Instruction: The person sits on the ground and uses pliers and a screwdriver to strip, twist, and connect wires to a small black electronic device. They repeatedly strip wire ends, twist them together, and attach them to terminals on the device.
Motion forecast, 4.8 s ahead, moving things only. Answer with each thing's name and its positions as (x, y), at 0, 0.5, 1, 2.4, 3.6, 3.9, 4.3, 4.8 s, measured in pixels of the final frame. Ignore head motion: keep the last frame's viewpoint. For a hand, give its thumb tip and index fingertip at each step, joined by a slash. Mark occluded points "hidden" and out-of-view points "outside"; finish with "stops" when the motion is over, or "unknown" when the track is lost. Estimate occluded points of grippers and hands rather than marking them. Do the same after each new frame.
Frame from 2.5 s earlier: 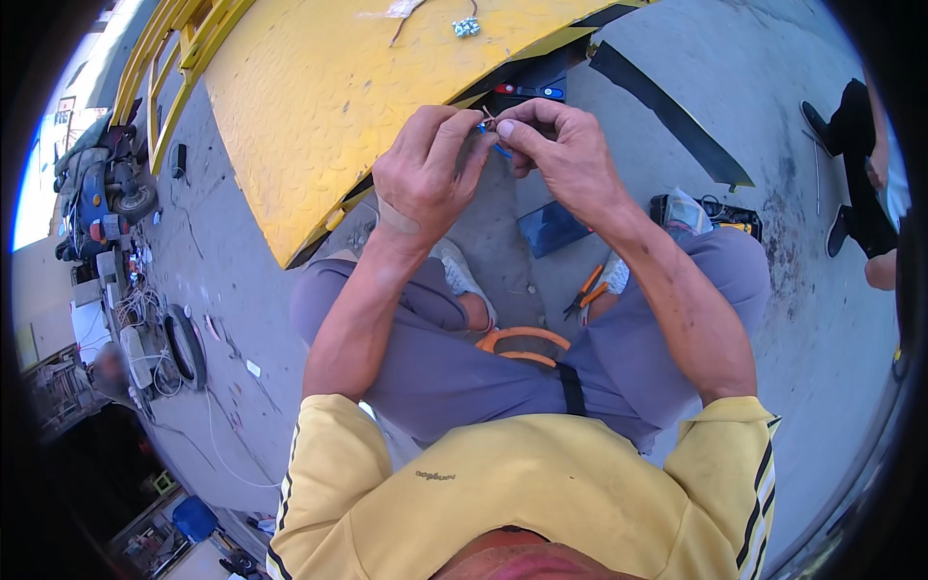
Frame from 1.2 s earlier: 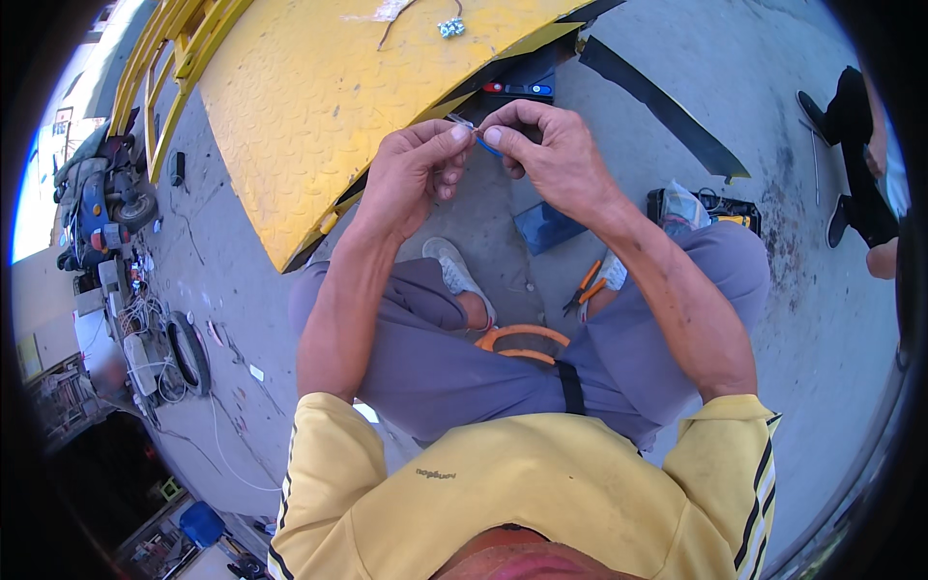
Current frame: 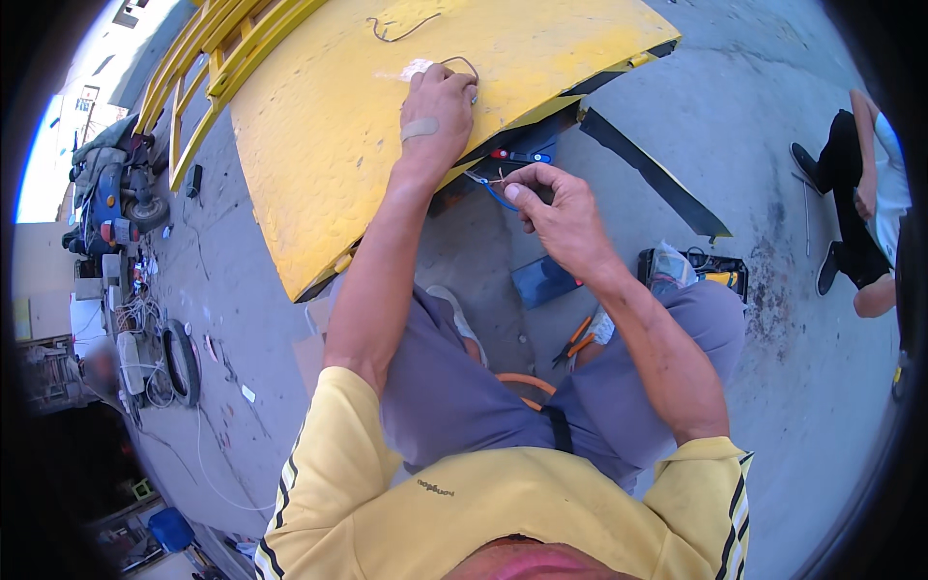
small silver terminal screw: hidden hidden hidden (490, 175) (446, 116) stops
left hand: (471, 87)/(467, 78) (462, 102)/(453, 97) (458, 100)/(452, 91) (481, 172)/(487, 165) (443, 121)/(449, 105) (464, 180)/(484, 163) (471, 200)/(470, 196) (464, 170)/(456, 174)
right hand: (508, 188)/(506, 188) (514, 177)/(508, 180) (514, 170)/(509, 171) (499, 181)/(499, 175) (503, 181)/(496, 182) (496, 188)/(490, 193) (492, 205)/(493, 204) (497, 190)/(497, 189)

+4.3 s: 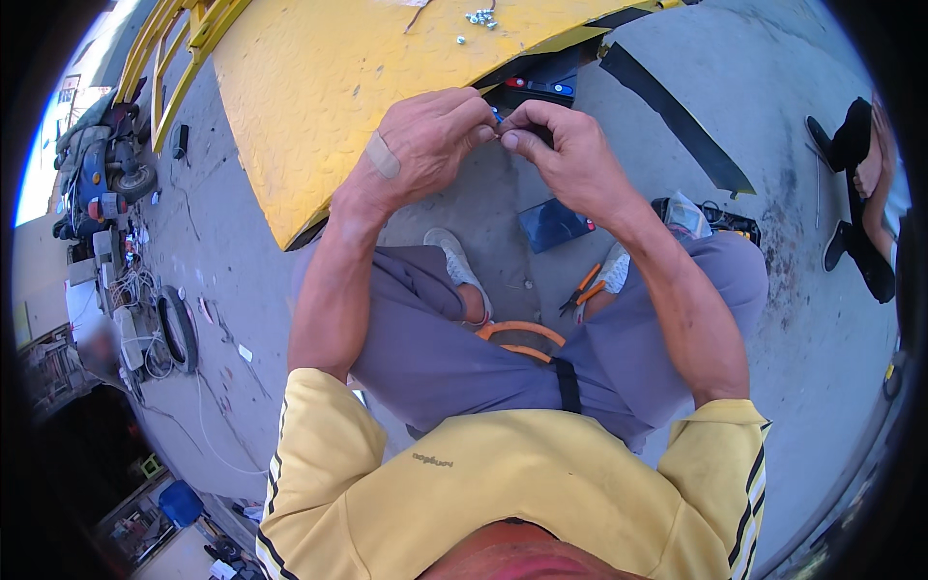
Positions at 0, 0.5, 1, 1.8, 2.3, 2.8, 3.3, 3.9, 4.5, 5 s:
small silver terminal screw: (460, 39) (460, 39) (460, 39) (460, 39) (481, 63) (503, 91) (504, 104) (506, 119) stops
left hand: (484, 129)/(483, 125) (476, 96)/(466, 102) (501, 114)/(494, 105) (497, 114)/(494, 124) (457, 40)/(450, 30) (493, 93)/(499, 82) (494, 100)/(498, 87) (495, 117)/(507, 106) (502, 123)/(509, 105) (497, 119)/(501, 106)
right hand: (508, 136)/(508, 135) (514, 120)/(512, 120) (516, 114)/(510, 119) (511, 120)/(508, 123) (522, 110)/(520, 112) (525, 105)/(520, 106) (517, 114)/(512, 113) (515, 126)/(512, 129) (525, 114)/(514, 121) (519, 119)/(508, 121)

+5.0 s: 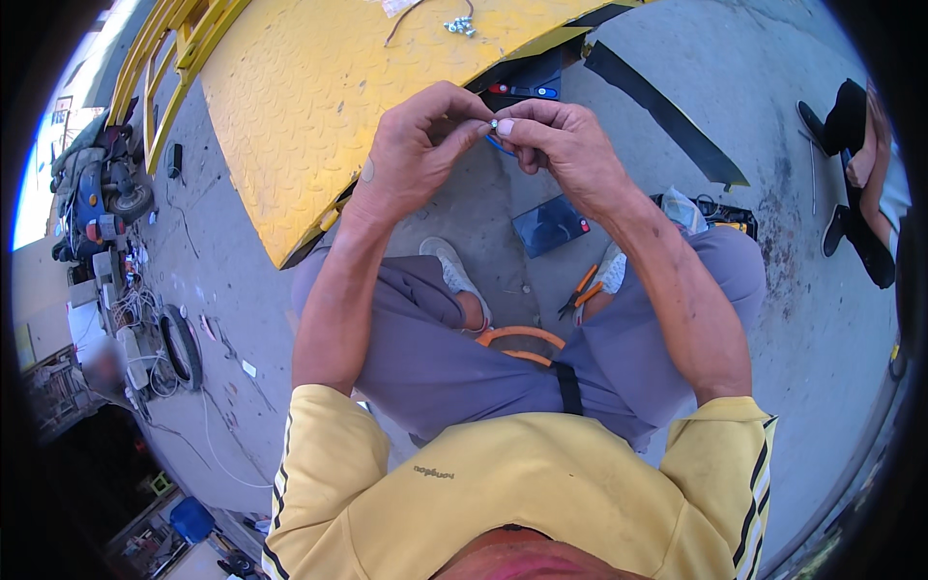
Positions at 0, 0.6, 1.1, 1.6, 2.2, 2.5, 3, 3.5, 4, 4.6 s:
blue and brown wire cable: (496, 142) (497, 142) (491, 141) (494, 130) (487, 127) (483, 125) (485, 122) (483, 126) (482, 131) (488, 135)
small silver terminal screw: (494, 125) (492, 128) (489, 137) (489, 135) (488, 150) (487, 151) (489, 147) (489, 144) (486, 144) (489, 137)
left hand: (482, 128)/(486, 114) (477, 132)/(483, 120) (478, 139)/(478, 129) (466, 137)/(475, 123) (470, 153)/(472, 144) (475, 157)/(469, 152) (483, 148)/(485, 155) (473, 147)/(479, 132) (474, 148)/(472, 142) (478, 133)/(483, 136)
right hand: (504, 127)/(494, 128) (501, 132)/(491, 131) (498, 139)/(495, 135) (497, 137)/(491, 140) (494, 154)/(489, 145) (499, 158)/(501, 145) (506, 154)/(506, 143) (498, 148)/(496, 140) (497, 151)/(497, 139) (500, 140)/(499, 134)

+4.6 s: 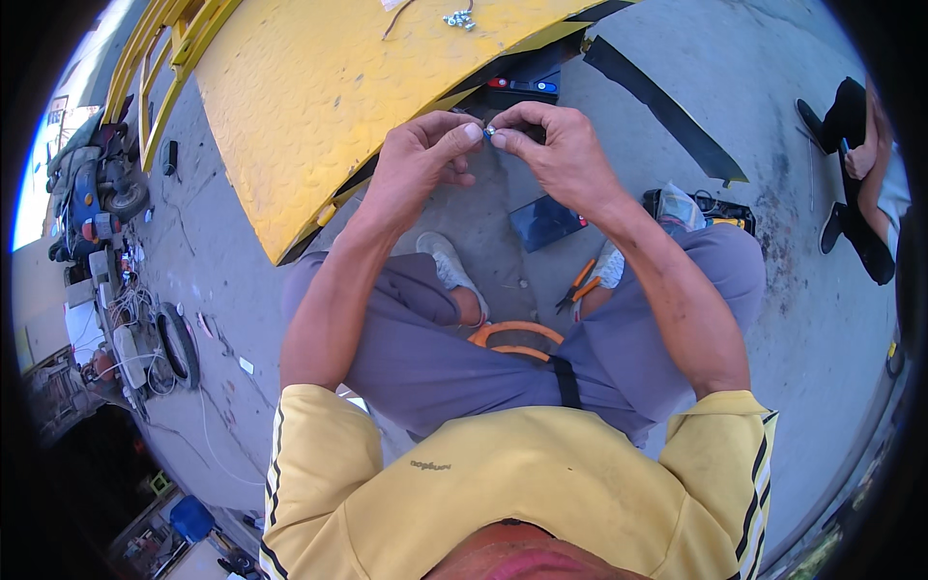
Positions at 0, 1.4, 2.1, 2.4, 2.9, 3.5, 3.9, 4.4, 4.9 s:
blue and brown wire cable: (486, 129) (489, 155) (495, 152) (498, 150) (425, 130) hidden hidden hidden hidden
small silver terminal screw: (487, 132) (493, 118) (490, 118) (488, 110) (486, 100) (472, 90) stops
black battery with red and blue terminals: (522, 87) (522, 87) (522, 87) (507, 92) (524, 94) (503, 83) (513, 86) (526, 86) (540, 86)
left hand: (476, 127)/(480, 131) (486, 112)/(492, 119) (485, 114)/(486, 111) (488, 107)/(480, 102) (490, 102)/(483, 96) (476, 88)/(468, 82) (473, 92)/(463, 83) (485, 88)/(478, 80) (474, 99)/(465, 91)
right hand: (498, 135)/(497, 128) (501, 124)/(501, 121) (511, 113)/(517, 115) (525, 89)/(559, 97) (538, 76)/(550, 74) (516, 57)/(537, 58) (524, 56)/(549, 61) (577, 69)/(572, 60) (699, 251)/(704, 251)

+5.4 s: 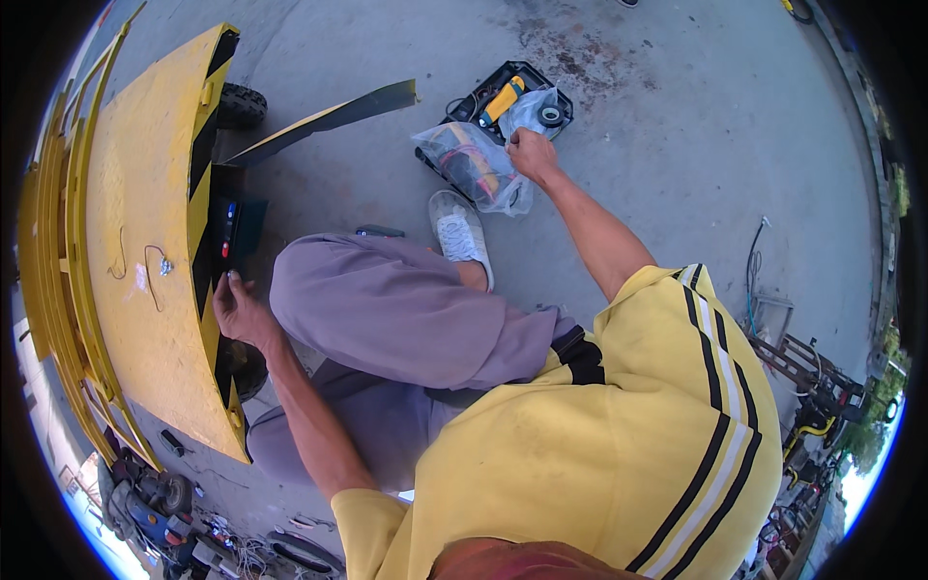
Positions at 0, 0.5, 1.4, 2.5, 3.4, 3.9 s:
clear plastic bag of colored tubing: (473, 165) (452, 161) (527, 141) (488, 179) stops
small crumpled whitish plastic bag: (528, 113) (527, 129) hidden (527, 120) (549, 135) (552, 141)
roll of black electrical tape: (550, 115) (550, 115) hidden hidden (576, 140) hidden
right hand: (501, 149)/(512, 138) (466, 191)/(464, 163) (540, 150)/(548, 135) (522, 138)/(546, 110) (561, 140)/(571, 127) (558, 153)/(568, 136)

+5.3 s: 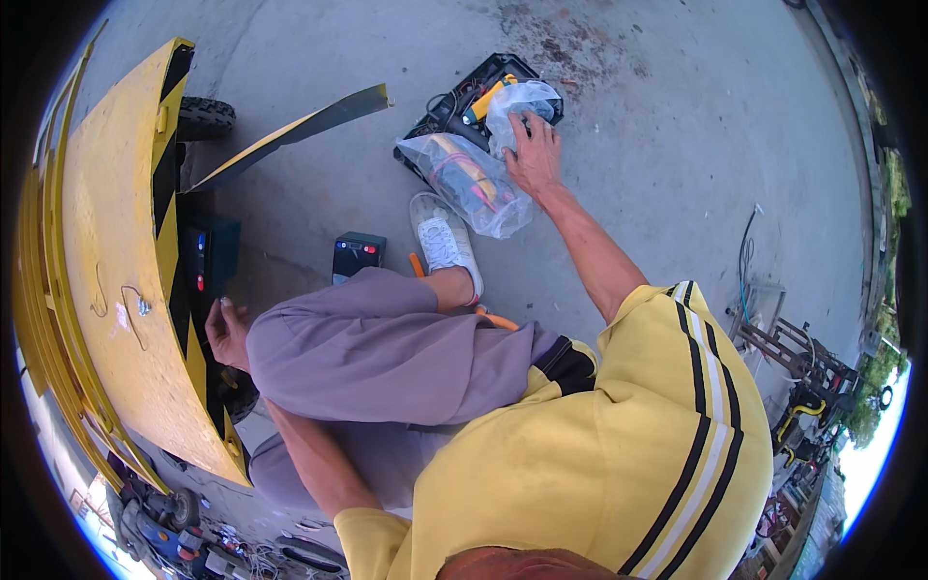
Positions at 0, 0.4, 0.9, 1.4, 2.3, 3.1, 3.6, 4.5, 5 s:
blue and brown wire cable: hidden hidden hidden hidden (225, 302) (211, 345) stops
small silver terminal screw: (223, 302) (223, 297) (226, 297) (223, 297) (210, 288) (243, 280) (251, 266) (233, 279) (230, 277)
black battery with red and blue terminals: (213, 255) (213, 255) (213, 255) (213, 255) (213, 255) (213, 255) (213, 256) (211, 282) (216, 283)
small crumpled whitish plastic bag: (519, 110) (524, 118) (513, 137) (513, 137) (513, 137) hidden hidden hidden hidden
black-handled screwdriver: hidden hidden hidden hidden (496, 57) (302, 215) (272, 223) (288, 285) (283, 272)
left hand: (223, 301)/(221, 300) (223, 298)/(220, 296) (226, 298)/(222, 296) (224, 298)/(218, 297) (212, 288)/(205, 286) (245, 281)/(241, 278) (251, 268)/(245, 267) (233, 281)/(229, 277) (226, 278)/(225, 275)
right hand: (506, 152)/(509, 114) (506, 142)/(507, 105) (489, 88)/(494, 83) (487, 77)/(506, 66) (489, 48)/(499, 31) (215, 207)/(242, 197) (204, 214)/(230, 218) (220, 275)/(246, 278) (213, 259)/(240, 259)

